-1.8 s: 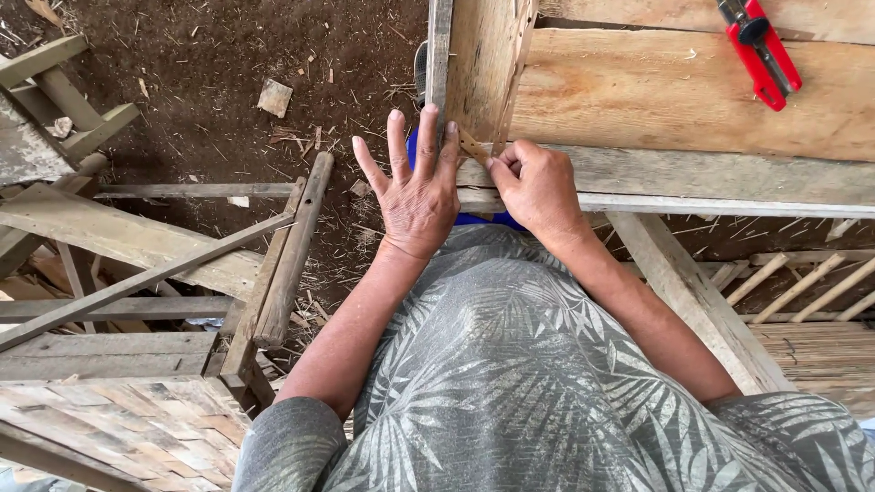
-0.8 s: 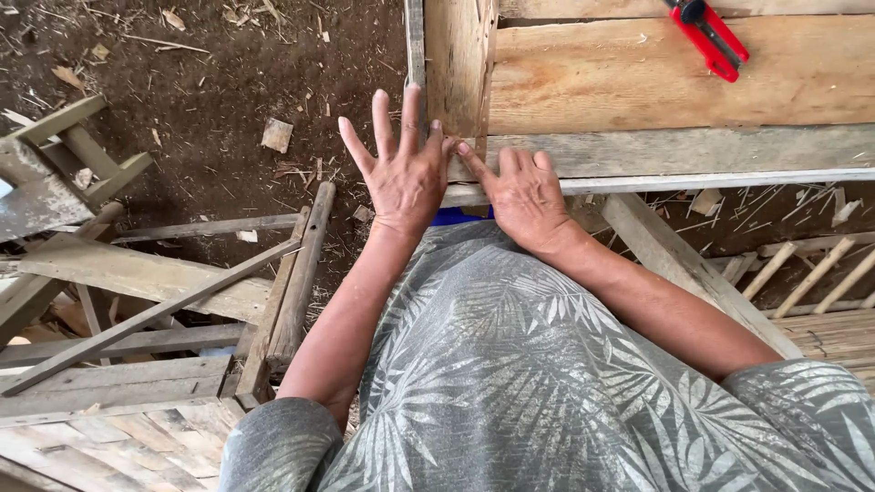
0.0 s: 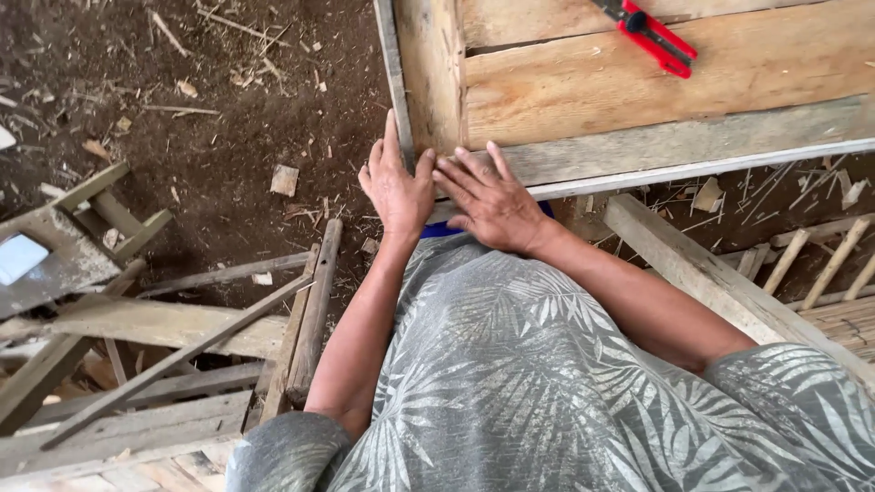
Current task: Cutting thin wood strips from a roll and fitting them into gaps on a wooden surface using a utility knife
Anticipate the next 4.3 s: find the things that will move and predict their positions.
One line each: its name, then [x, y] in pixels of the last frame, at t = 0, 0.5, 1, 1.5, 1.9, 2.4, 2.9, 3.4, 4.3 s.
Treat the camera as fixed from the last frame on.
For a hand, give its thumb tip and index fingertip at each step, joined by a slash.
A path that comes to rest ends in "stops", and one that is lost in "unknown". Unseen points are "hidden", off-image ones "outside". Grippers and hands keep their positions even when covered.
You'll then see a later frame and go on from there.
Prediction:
red utility knife: [651, 36] [651, 36] [651, 36] [651, 36] [651, 36] [619, 27] outside outside outside
left hand: [432, 154]/[388, 113] [427, 148]/[382, 113] [428, 149]/[374, 109] [442, 138]/[387, 95] [551, 49]/outside outside outside [644, 3]/[609, 0] outside
right hand: [441, 227]/[431, 171] [436, 226]/[427, 170] [473, 236]/[472, 187] [572, 193]/[579, 180] [634, 108]/[655, 62] [618, 50]/[636, 1] outside outside outside

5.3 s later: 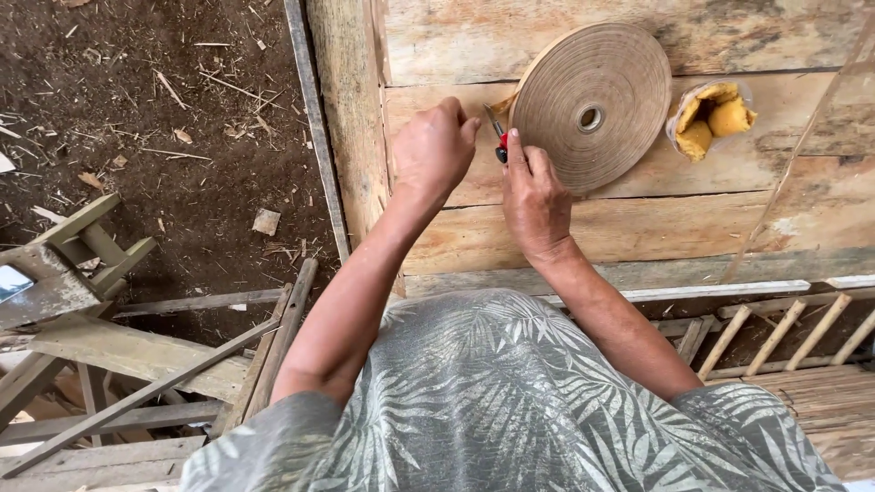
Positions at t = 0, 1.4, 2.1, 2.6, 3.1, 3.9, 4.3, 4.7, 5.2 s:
red utility knife: [503, 144] [514, 169] [508, 169] [523, 183] stops
short thin brown strip: hidden hidden [466, 126] [540, 173] [626, 223] [687, 133] [687, 132] hidden hidden
left hand: [475, 125]/[461, 128] [464, 123]/[456, 127] [456, 127]/[452, 131] [542, 213]/[554, 191] [607, 255]/[615, 240] [711, 119]/[736, 60] [673, 120]/[709, 71] [691, 119]/[734, 67] [685, 108]/[708, 79]
right hand: [509, 171]/[511, 133] [517, 200]/[529, 159] [511, 198]/[524, 159] [550, 180]/[533, 172] [651, 193]/[644, 180] [696, 113]/[710, 103] [697, 108]/[714, 103] [711, 109]/[719, 104] [717, 98]/[724, 102]

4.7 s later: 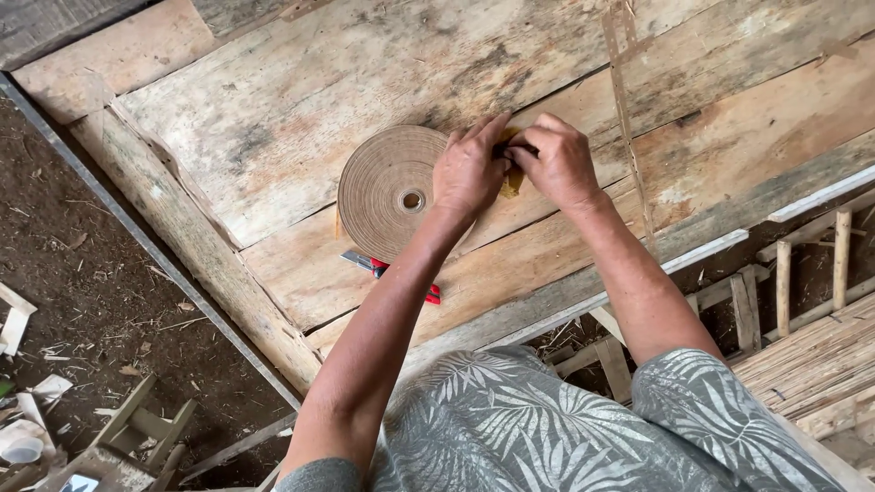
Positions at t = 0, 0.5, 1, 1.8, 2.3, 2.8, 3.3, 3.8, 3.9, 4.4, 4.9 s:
short thin brown strip: hidden hidden hidden [551, 81] [341, 133] [175, 89] [181, 76] [163, 75] [141, 68] [87, 104] [77, 107]
left hand: [505, 162]/[510, 111] [496, 156]/[502, 126] [503, 153]/[499, 124] [508, 145]/[485, 105] [131, 171]/[106, 148] [116, 123]/[79, 95] [86, 128]/[62, 77] [76, 123]/[66, 71] [68, 113]/[58, 74] [63, 117]/[48, 82] [8, 93]/outside
right hand: [509, 151]/[511, 146] [509, 141]/[516, 143] [522, 130]/[526, 129] [601, 70]/[605, 69] [377, 126]/[375, 108] [205, 80]/[197, 64] [215, 76]/[208, 58] [197, 73]/[185, 58] [187, 75]/[171, 56] [129, 149]/[114, 115] [138, 153]/[126, 121]

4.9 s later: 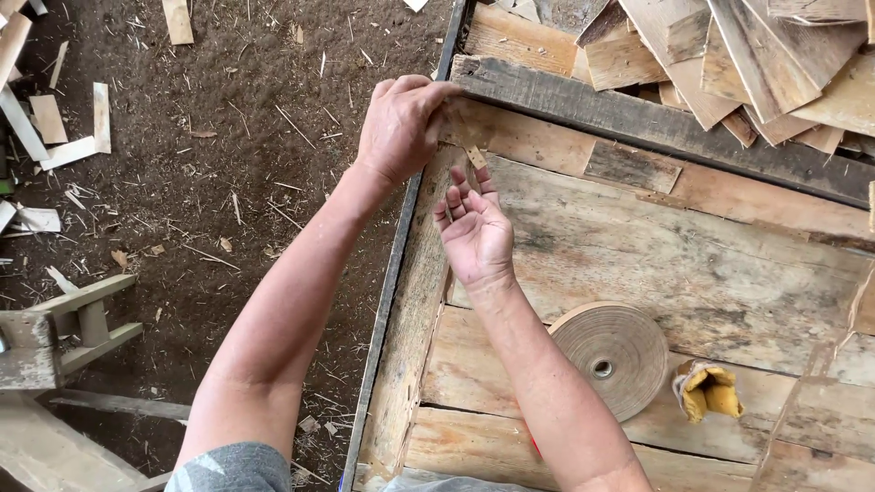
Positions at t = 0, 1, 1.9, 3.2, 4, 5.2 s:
short thin brown strip: [469, 144] [496, 170] [519, 171] [466, 149] [556, 147] [464, 145]
left hand: [444, 106]/[460, 88] [446, 130]/[464, 101] [434, 128]/[448, 107] [444, 111]/[446, 127] [440, 124]/[443, 117] [462, 116]/[447, 113]
right hand: [469, 196]/[480, 170] [497, 236]/[503, 200] [522, 243]/[527, 204] [474, 206]/[471, 169] [566, 228]/[560, 176] [477, 206]/[471, 170]

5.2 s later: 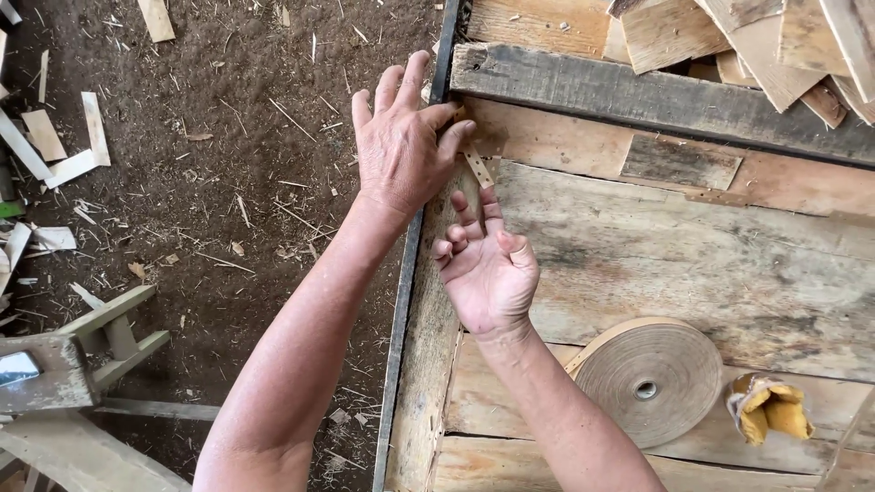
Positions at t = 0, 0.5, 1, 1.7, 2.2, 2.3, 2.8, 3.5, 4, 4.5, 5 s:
left hand: [472, 126]/[454, 122] [474, 138]/[455, 113] [480, 137]/[458, 110] [480, 148]/[461, 113] [475, 137]/[464, 118] [466, 135]/[456, 103] [454, 124]/[422, 99] [462, 122]/[437, 109] [436, 122]/[415, 93] unknown
right hand: [497, 239]/[486, 193] [509, 242]/[486, 198] [523, 239]/[489, 196] [498, 233]/[512, 180] [454, 276]/[481, 203] [453, 274]/[477, 203] [448, 227]/[460, 166] [514, 168]/[485, 108] [674, 369]/[678, 344] [570, 484]/[586, 470] [560, 474]/[576, 454]

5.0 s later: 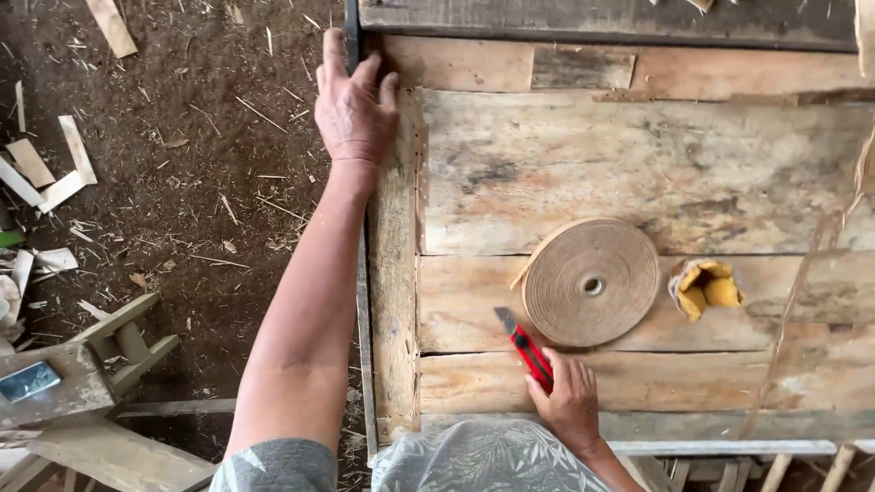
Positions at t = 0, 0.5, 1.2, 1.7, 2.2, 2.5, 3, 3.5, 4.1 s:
red utility knife: [528, 351] [521, 173] [418, 55] [412, 53] [414, 52] [416, 50] [440, 54] [430, 57] [417, 48]
right hand: [532, 376]/[544, 355] [551, 200]/[540, 170] [435, 65]/[425, 42] [432, 60]/[421, 40] [432, 59]/[420, 39] [432, 52]/[424, 40] [454, 61]/[451, 37] [451, 60]/[449, 43] [432, 50]/[429, 36]

